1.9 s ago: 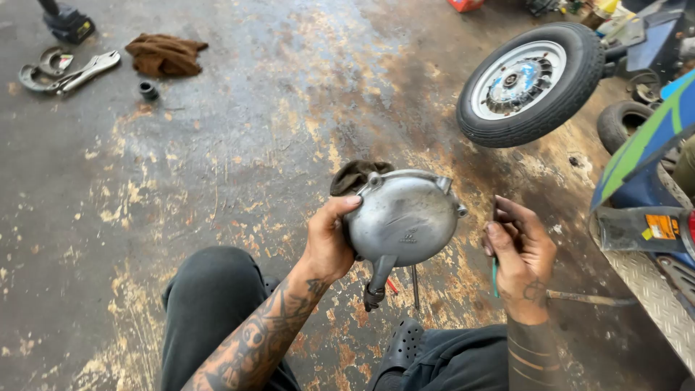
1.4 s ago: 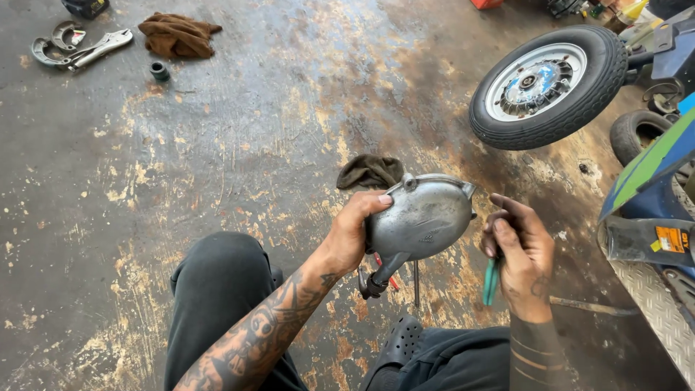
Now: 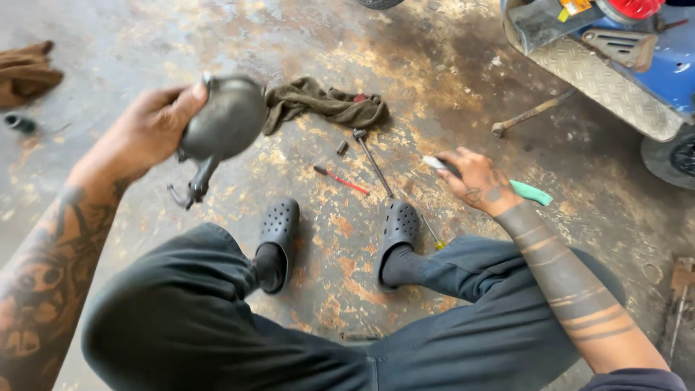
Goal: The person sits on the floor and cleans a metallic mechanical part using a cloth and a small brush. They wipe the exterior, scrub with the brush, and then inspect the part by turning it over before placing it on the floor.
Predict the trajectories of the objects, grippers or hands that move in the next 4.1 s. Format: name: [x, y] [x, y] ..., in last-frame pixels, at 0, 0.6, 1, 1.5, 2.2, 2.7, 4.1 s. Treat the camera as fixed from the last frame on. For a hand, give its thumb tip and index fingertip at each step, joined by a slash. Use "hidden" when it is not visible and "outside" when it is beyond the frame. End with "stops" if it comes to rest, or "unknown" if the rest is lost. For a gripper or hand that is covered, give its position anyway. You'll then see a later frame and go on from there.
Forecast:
round silver metal engine cover: [223, 119] [250, 196] [259, 204] [274, 213] [273, 212] [274, 195] [281, 192]
knife with mint green handle: [491, 181] [406, 192] [392, 189] [396, 199] [389, 174] stops
olive-brown cloth: [324, 105] [324, 105] [324, 105] [324, 105] [299, 122] [296, 116] [298, 114]
left hand: [201, 88]/[210, 93] [264, 176]/[257, 193] [276, 184]/[266, 199] [283, 190]/[276, 198] [283, 193]/[275, 193] [276, 187]/[268, 176] [290, 206]/[266, 186]
right hand: [442, 170]/[438, 155] [387, 184]/[388, 176] [377, 193]/[375, 182] [381, 203]/[380, 194] [340, 151]/[337, 142] [349, 128]/[354, 125] [299, 180]/[296, 177]

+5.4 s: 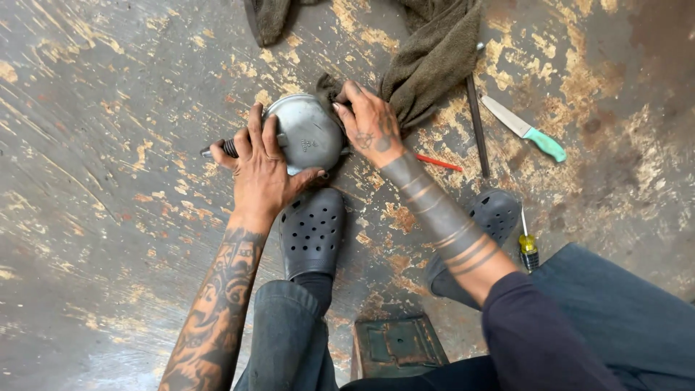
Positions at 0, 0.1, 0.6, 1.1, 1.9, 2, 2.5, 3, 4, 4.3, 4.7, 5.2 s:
round silver metal engine cover: [304, 136] [304, 136] [302, 133] [298, 129] [297, 122] [295, 122] [296, 122] [297, 115] [296, 131] [300, 136] [291, 131] [288, 127]
olive-brown cloth: [429, 60] [432, 62] [427, 64] [422, 68] [400, 88] [397, 91] [397, 91] [400, 82] [403, 86] [407, 94] [414, 89] [408, 92]
left hand: [324, 170]/[273, 116] [325, 169]/[274, 118] [323, 167]/[272, 113] [320, 164]/[264, 110] [319, 158]/[264, 108] [318, 158]/[265, 108] [315, 156]/[262, 106] [320, 151]/[263, 99] [322, 168]/[260, 116] [313, 172]/[262, 118] [313, 162]/[232, 126] [312, 164]/[229, 119]
right hand: [340, 101]/[341, 102] [336, 99]/[340, 97] [335, 97]/[339, 94] [330, 92]/[339, 91] [306, 129]/[313, 124] [301, 119]/[307, 118] [304, 121]/[307, 118] [319, 129]/[325, 126] [345, 123]/[349, 123] [368, 121]/[371, 118] [368, 123]/[373, 115] [301, 128]/[304, 121]

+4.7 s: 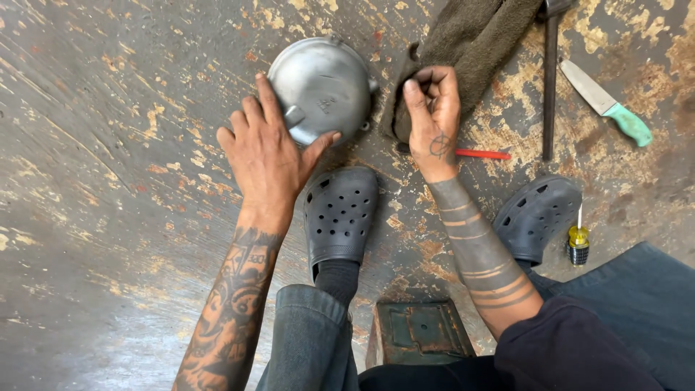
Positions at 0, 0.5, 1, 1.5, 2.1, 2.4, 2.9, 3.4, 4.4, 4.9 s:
round silver metal engine cover: [319, 90] [316, 86] [314, 82] [315, 79] [318, 78] [317, 79] [321, 75] [314, 73] [312, 85] [311, 80]
olive-brown cloth: [472, 46] [466, 48] [462, 26] [470, 23] [465, 31] [465, 29] [472, 40] [464, 31] [456, 27] [444, 33]
left hand: [340, 129]/[255, 79] [338, 132]/[253, 69] [331, 137]/[255, 64] [328, 131]/[256, 59] [335, 124]/[258, 57] [338, 130]/[259, 59] [341, 128]/[260, 55] [341, 120]/[257, 51] [332, 136]/[251, 66] [333, 126]/[252, 62]
right hand: [409, 87]/[415, 78] [333, 86]/[336, 78] [322, 89]/[335, 81] [328, 97]/[336, 71] [323, 73]/[329, 61] [346, 95]/[354, 87] [335, 58]/[345, 28] [339, 62]/[346, 61] [364, 58]/[370, 66] [419, 50]/[425, 41]

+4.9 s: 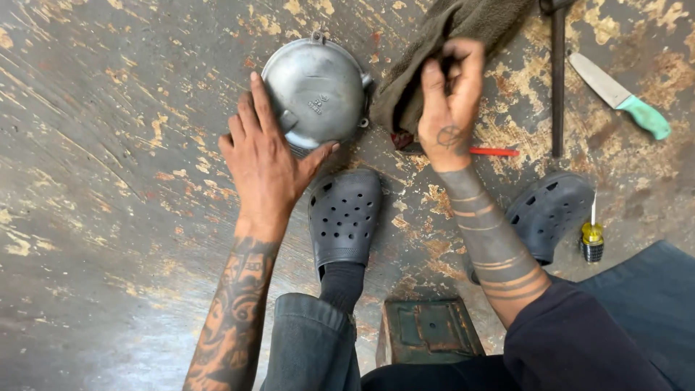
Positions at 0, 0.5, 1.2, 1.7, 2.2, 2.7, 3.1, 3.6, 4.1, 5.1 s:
round silver metal engine cover: [314, 95] [312, 109] [315, 98] [310, 92] [314, 92] [310, 85] [315, 91] [310, 101] [309, 92] [308, 87]
olive-brown cloth: [456, 43] [444, 65] [445, 53] [448, 52] [458, 45] [455, 30] [452, 44] [442, 55] [436, 59] [439, 46]
left hand: [339, 141]/[251, 79] [305, 109]/[257, 90] [299, 95]/[267, 70] [298, 82]/[266, 64] [301, 79]/[269, 71] [295, 72]/[266, 62] [295, 81]/[268, 72] [275, 100]/[265, 84] [275, 93]/[263, 80] [273, 83]/[263, 63]
right hand: [429, 63]/[436, 52] [441, 97]/[446, 89] [318, 158]/[318, 117] [305, 156]/[309, 115] [306, 129]/[323, 77] [299, 147]/[313, 100] [311, 100]/[326, 46] [340, 142]/[330, 108] [317, 145]/[314, 100] [312, 128]/[316, 80]

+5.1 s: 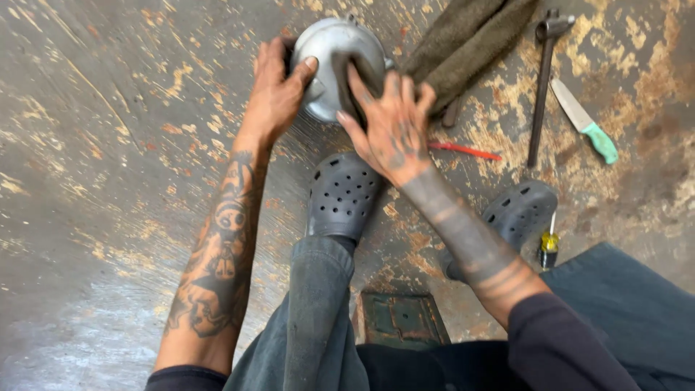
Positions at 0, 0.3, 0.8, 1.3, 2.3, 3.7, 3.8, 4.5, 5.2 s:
round silver metal engine cover: [339, 71] [337, 76] [341, 75] [333, 70] [330, 69] [338, 75] [336, 75] [348, 117] [369, 126]
olive-brown cloth: [465, 49] [471, 46] [470, 58] [464, 44] [473, 27] [477, 38] [456, 43] [486, 76] [486, 76]
small red-handled brush: [456, 149] [456, 149] [456, 149] [456, 149] [456, 149] [456, 149] [456, 149] [436, 173] [406, 150]
left hand: [310, 62]/[300, 43] [307, 63]/[298, 51] [312, 66]/[300, 48] [305, 57]/[293, 44] [302, 59]/[291, 45] [308, 67]/[296, 48] [307, 68]/[290, 46] [345, 113]/[316, 80] [362, 167]/[336, 124]
right hand: [341, 108]/[351, 64] [397, 124]/[397, 93] [359, 117]/[354, 73] [362, 97]/[370, 47] [367, 56]/[374, 32] [422, 44]/[426, 19] [426, 67]/[465, 19] [456, 182]/[462, 173] [426, 186]/[416, 158]

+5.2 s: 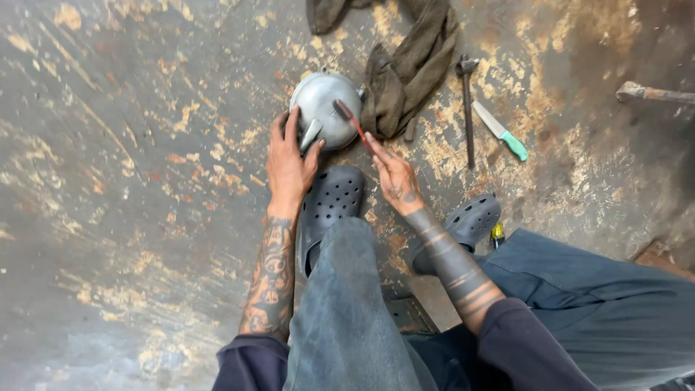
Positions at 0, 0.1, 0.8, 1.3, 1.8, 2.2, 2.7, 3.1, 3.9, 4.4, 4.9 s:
small red-handled brush: [357, 127] [339, 145] [358, 128] [368, 121] [359, 143] [340, 122] [343, 135] [339, 130] [336, 120] [380, 85] [373, 117]
left hand: [323, 146]/[297, 110] [324, 144]/[300, 106] [323, 142]/[298, 107] [325, 141]/[299, 106] [324, 140]/[280, 117] [318, 135]/[282, 120] [318, 136]/[280, 118] [317, 137]/[281, 119] [318, 138]/[280, 118] [322, 135]/[270, 108] [333, 106]/[294, 80]
right hand: [376, 158]/[366, 135] [365, 169]/[352, 152] [389, 143]/[375, 128] [398, 137]/[385, 117] [370, 173]/[367, 146] [357, 164]/[348, 137] [354, 174]/[348, 149] [357, 165]/[348, 142] [358, 164]/[345, 136] [392, 122]/[389, 94] [389, 154]/[387, 128]

